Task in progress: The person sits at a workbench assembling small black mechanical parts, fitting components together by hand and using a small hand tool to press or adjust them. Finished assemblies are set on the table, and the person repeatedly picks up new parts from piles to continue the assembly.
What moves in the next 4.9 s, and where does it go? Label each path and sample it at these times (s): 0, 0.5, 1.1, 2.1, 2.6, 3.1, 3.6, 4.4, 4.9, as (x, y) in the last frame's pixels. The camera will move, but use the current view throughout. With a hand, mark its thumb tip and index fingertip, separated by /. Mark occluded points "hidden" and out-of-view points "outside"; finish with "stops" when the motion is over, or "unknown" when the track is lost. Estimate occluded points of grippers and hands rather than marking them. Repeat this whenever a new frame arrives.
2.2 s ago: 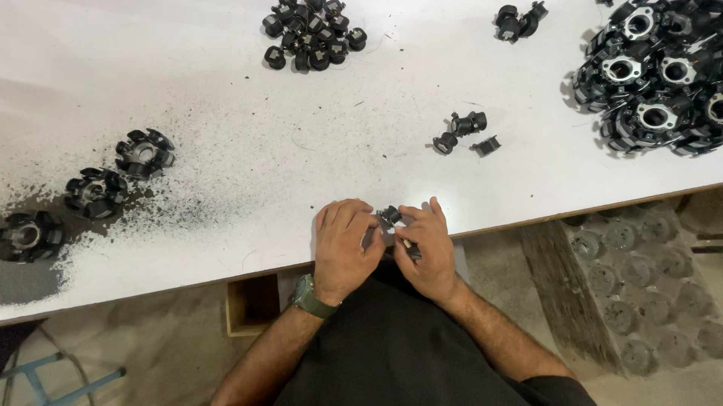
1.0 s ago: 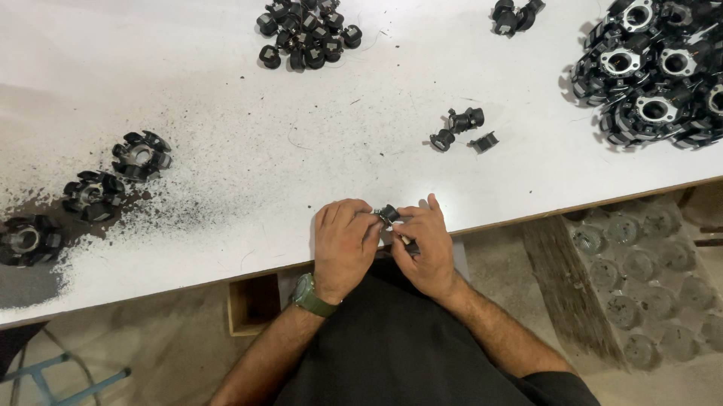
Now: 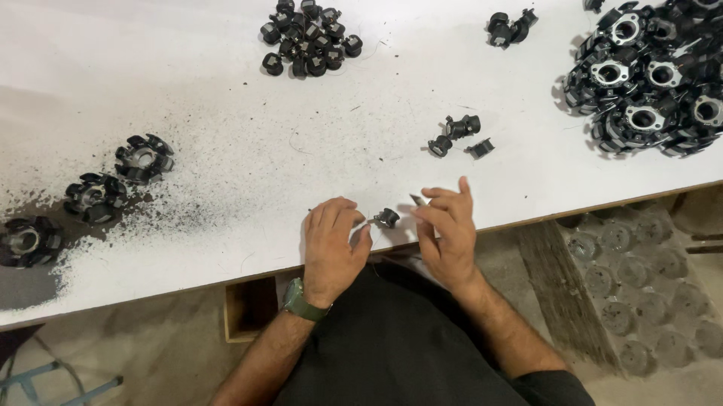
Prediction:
small blade tool with taped handle: (419, 203) (406, 206) (393, 208) (395, 206) (407, 251) (408, 250) (412, 200) (353, 227) (419, 214)
black stator ring with metal hub: (143, 159) (143, 159) (143, 159) (143, 159) (143, 159) (143, 159) (143, 159) (143, 159) (220, 176)
left hand: (365, 231)/(360, 219) (385, 250)/(372, 194) (376, 230)/(375, 223) (366, 233)/(362, 228) (381, 240)/(376, 238) (381, 238)/(377, 235) (382, 242)/(380, 238) (283, 221)/(264, 198) (258, 202)/(202, 148)
right hand: (420, 215)/(413, 208) (393, 244)/(397, 217) (383, 242)/(387, 221) (387, 240)/(388, 219) (397, 246)/(398, 236) (396, 248)/(395, 238) (425, 206)/(425, 198) (357, 231)/(355, 227) (422, 220)/(413, 217)

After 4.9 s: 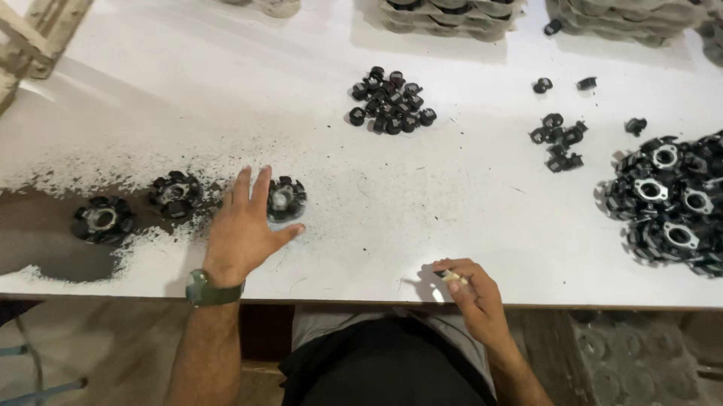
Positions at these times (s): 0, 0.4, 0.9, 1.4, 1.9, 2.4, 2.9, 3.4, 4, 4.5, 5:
small blade tool with taped handle: (450, 276) (451, 269) (438, 276) (422, 292) (424, 292) (431, 288) (429, 288) (432, 279) (423, 290) (422, 292) (426, 303)
black stator ring with metal hub: (282, 198) (387, 253) (409, 267) (410, 266) (410, 267) (412, 267) (410, 268) (408, 269) (412, 274) stops
left hand: (300, 230)/(264, 169) (401, 285)/(383, 226) (409, 272)/(396, 265) (402, 278)/(397, 266) (399, 280)/(399, 271) (407, 278)/(403, 271) (406, 277)/(400, 272) (401, 267)/(403, 253) (398, 267)/(400, 257) (397, 273)/(399, 262) (393, 280)/(395, 268)
right hand: (451, 283)/(444, 278) (451, 277)/(450, 274) (434, 283)/(446, 272) (414, 292)/(422, 281) (417, 289)/(421, 278) (422, 287)/(427, 277) (419, 287)/(421, 277) (423, 277)/(430, 268) (414, 287)/(419, 278) (412, 289)/(418, 280) (410, 293)/(418, 284)

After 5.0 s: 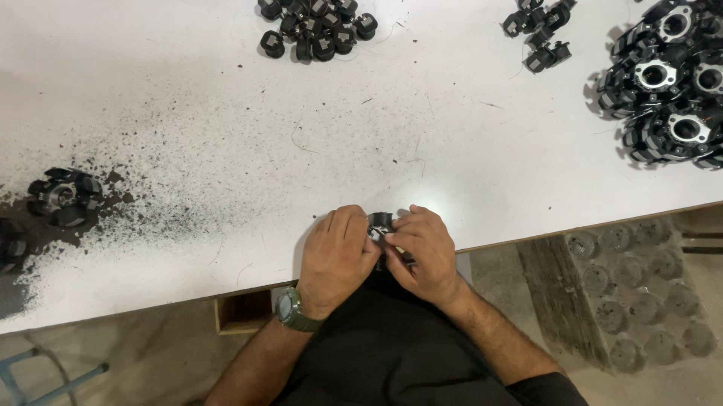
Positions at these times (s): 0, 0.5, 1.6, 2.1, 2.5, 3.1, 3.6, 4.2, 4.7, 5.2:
small blade tool with taped handle: (402, 255) (393, 244) (455, 197) (400, 220) (398, 227) (395, 226) (394, 226) (389, 225) (399, 244) (397, 244)
black stator ring with metal hub: (377, 236) (381, 236) (494, 148) stops
black stator ring with metal hub: (64, 197) (64, 197) (313, 225) (362, 226) (365, 232) stops
left hand: (364, 235)/(364, 223) (368, 236)/(366, 225) (334, 244)/(316, 170) (374, 246)/(353, 223) (361, 232)/(352, 228) (370, 230)/(366, 222) (370, 233)/(363, 223) (327, 245)/(317, 243) (370, 231)/(367, 212) (365, 233)/(364, 220)
right hand: (385, 245)/(390, 238) (389, 240)/(388, 231) (452, 202)/(459, 193) (396, 224)/(401, 213) (385, 224)/(389, 214) (385, 227)/(389, 213) (384, 227)/(390, 213) (383, 228)/(388, 214) (390, 239)/(396, 229) (385, 239)/(388, 229)

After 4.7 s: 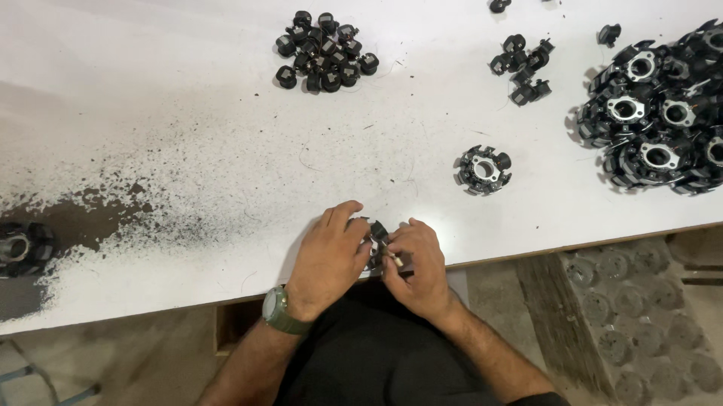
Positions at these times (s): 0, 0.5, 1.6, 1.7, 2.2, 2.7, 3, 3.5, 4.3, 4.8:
small blade tool with taped handle: (396, 259) (394, 260) (392, 253) (392, 253) (396, 244) (394, 242) (391, 242) (389, 253) (394, 258) (393, 259)
left hand: (369, 247)/(367, 228) (365, 248)/(364, 236) (369, 245)/(364, 238) (370, 245)/(364, 239) (363, 247)/(351, 230) (359, 241)/(358, 221) (350, 242)/(352, 231) (358, 240)/(358, 227) (363, 248)/(362, 238) (361, 250)/(359, 243)

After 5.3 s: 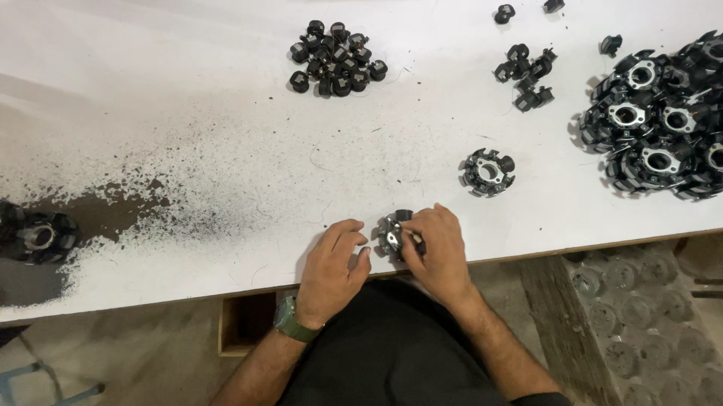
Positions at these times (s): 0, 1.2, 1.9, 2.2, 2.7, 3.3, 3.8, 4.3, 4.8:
small blade tool with taped handle: (415, 237) (465, 203) (460, 209) (419, 231) (391, 236) (395, 254) stops
black stator ring with metal hub: (398, 236) (505, 183) stops
black stator ring with metal hub: (46, 238) (46, 238) (339, 232) (363, 240) stops
left hand: (365, 252)/(362, 242) (371, 280)/(359, 241) (347, 267)/(325, 208) (358, 282)/(351, 223) (350, 236)/(343, 231) (368, 246)/(364, 236) (368, 249)/(366, 239) (366, 249)/(362, 237) (372, 243)/(365, 239)
right hand: (404, 237)/(406, 225) (463, 208)/(469, 200) (459, 212)/(465, 204) (421, 239)/(425, 225) (389, 241)/(390, 230) (388, 255)/(386, 241) stops

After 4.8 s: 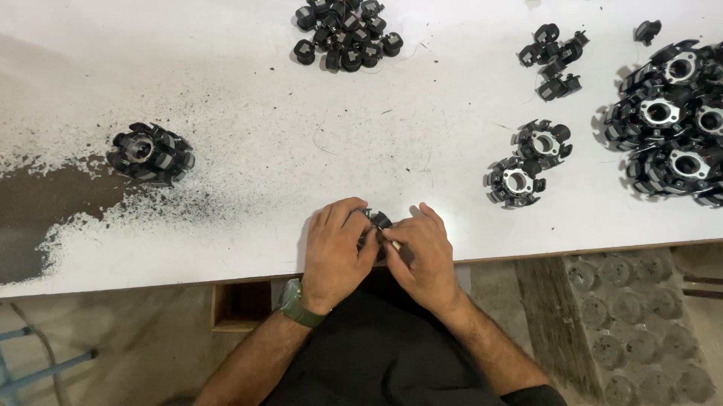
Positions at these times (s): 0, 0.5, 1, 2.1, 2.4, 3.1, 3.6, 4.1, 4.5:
small blade tool with taped handle: (394, 244) (397, 244) (395, 241) (396, 238) (395, 249) (396, 254) (441, 217) (438, 219) (437, 222)
black stator ring with metal hub: (371, 232) (374, 230) (374, 230) (374, 240) (374, 242) (377, 239) (462, 181) (461, 170) (461, 170)
black stator ring with metal hub: (140, 149) (140, 149) (140, 149) (140, 149) (140, 149) (140, 149) (140, 149) (164, 135) (247, 106)
black stator ring with metal hub: hidden hidden hidden hidden hidden hidden hidden (236, 169) (346, 216)
black stator ring with metal hub: hidden hidden hidden hidden hidden hidden hidden (242, 185) (281, 187)
left hand: (373, 232)/(366, 228) (373, 233)/(367, 226) (372, 234)/(368, 228) (366, 230)/(365, 219) (362, 233)/(363, 221) (365, 241)/(365, 230) (246, 178)/(199, 161) (260, 200)/(182, 128) (367, 245)/(336, 176)
right hand: (386, 243)/(388, 233) (390, 244)/(390, 234) (389, 241)/(387, 232) (388, 238)/(392, 228) (383, 245)/(385, 236) (381, 246)/(383, 237) (437, 222)/(446, 216) stops

